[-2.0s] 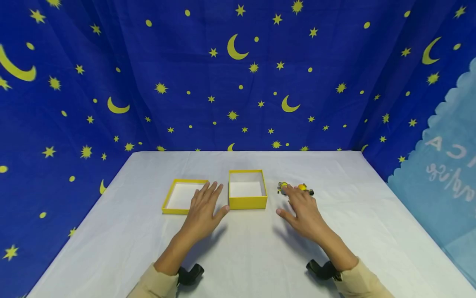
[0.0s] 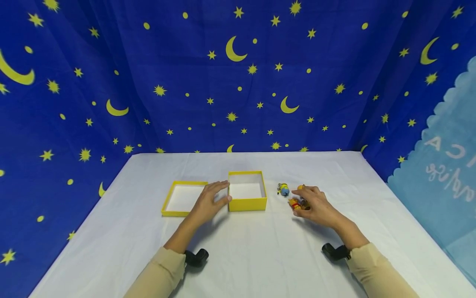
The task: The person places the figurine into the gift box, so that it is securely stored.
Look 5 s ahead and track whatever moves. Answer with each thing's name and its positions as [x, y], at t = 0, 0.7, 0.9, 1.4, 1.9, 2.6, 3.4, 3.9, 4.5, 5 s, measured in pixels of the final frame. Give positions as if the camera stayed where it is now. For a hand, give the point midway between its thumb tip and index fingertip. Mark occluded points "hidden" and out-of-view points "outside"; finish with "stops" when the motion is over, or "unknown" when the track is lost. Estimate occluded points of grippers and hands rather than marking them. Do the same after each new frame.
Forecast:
Winnie the Pooh figurine: [295, 204] [295, 204] [294, 204] [294, 204] [294, 203] [293, 201] [285, 192] [272, 187] [256, 185] [248, 186]
right hand: [290, 202] [293, 204] [292, 205] [291, 204] [289, 205] [289, 202] [281, 193] [267, 186] [251, 185] [244, 185]

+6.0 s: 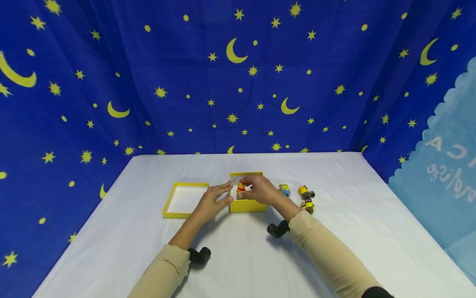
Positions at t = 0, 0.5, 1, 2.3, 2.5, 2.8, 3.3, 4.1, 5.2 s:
Winnie the Pooh figurine: [241, 190] [239, 190] [237, 193] [240, 191] [240, 192] [240, 191] [240, 194] [239, 196] [238, 202]
right hand: [236, 189] [234, 190] [233, 194] [233, 197] [233, 198] [234, 197] [235, 198] [234, 199] [260, 177]

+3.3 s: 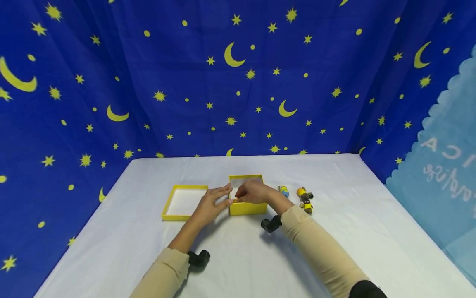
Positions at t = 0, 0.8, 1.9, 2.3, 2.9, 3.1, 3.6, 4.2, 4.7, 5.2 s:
Winnie the Pooh figurine: [239, 196] [238, 198] [237, 204] [237, 207] [237, 209] stops
open yellow gift box: [248, 195] [248, 195] [248, 197] [248, 200] [248, 203] stops
left hand: [229, 194] [229, 195] [228, 198] [228, 201] [228, 204] stops
right hand: [234, 200] [233, 201] [259, 179] [283, 183] [283, 187] [281, 188] [280, 191] [281, 192] stops

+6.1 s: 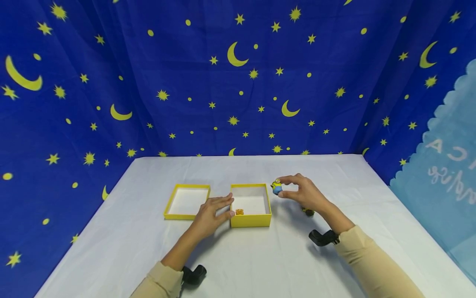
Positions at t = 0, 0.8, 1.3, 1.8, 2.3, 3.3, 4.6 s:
minion figurine in blue overalls: [277, 188] [262, 195] [256, 199] [253, 202] [253, 207] [255, 210] [256, 212]
right hand: [275, 188] [260, 196] [255, 200] [251, 204] [250, 208] [253, 211] [253, 207]

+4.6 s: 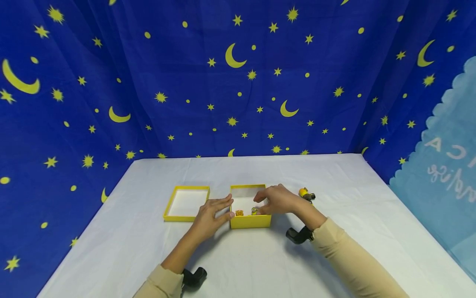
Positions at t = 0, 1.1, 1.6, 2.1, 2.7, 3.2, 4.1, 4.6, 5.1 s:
yellow and brown minion figurine: [309, 208] [309, 208] [309, 208] [309, 208] [309, 208] [311, 208] [303, 200] [294, 195] [285, 191]
right hand: [253, 208] [287, 192] [301, 196] [305, 203] [305, 206] [307, 208] [301, 200] [291, 194] [282, 191]

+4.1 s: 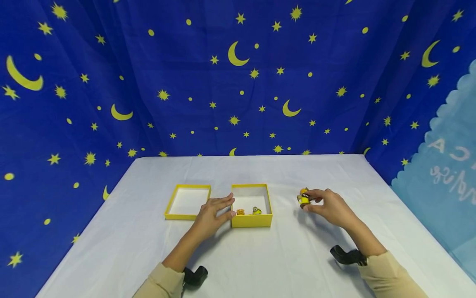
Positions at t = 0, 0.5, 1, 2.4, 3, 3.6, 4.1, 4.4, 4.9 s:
yellow and brown minion figurine: [304, 200] [295, 194] [287, 190] [268, 188] [262, 189] [256, 189] [250, 190] [248, 191] [245, 193]
right hand: [302, 200] [293, 194] [284, 191] [264, 188] [259, 188] [253, 188] [246, 189] [244, 191] [241, 193]

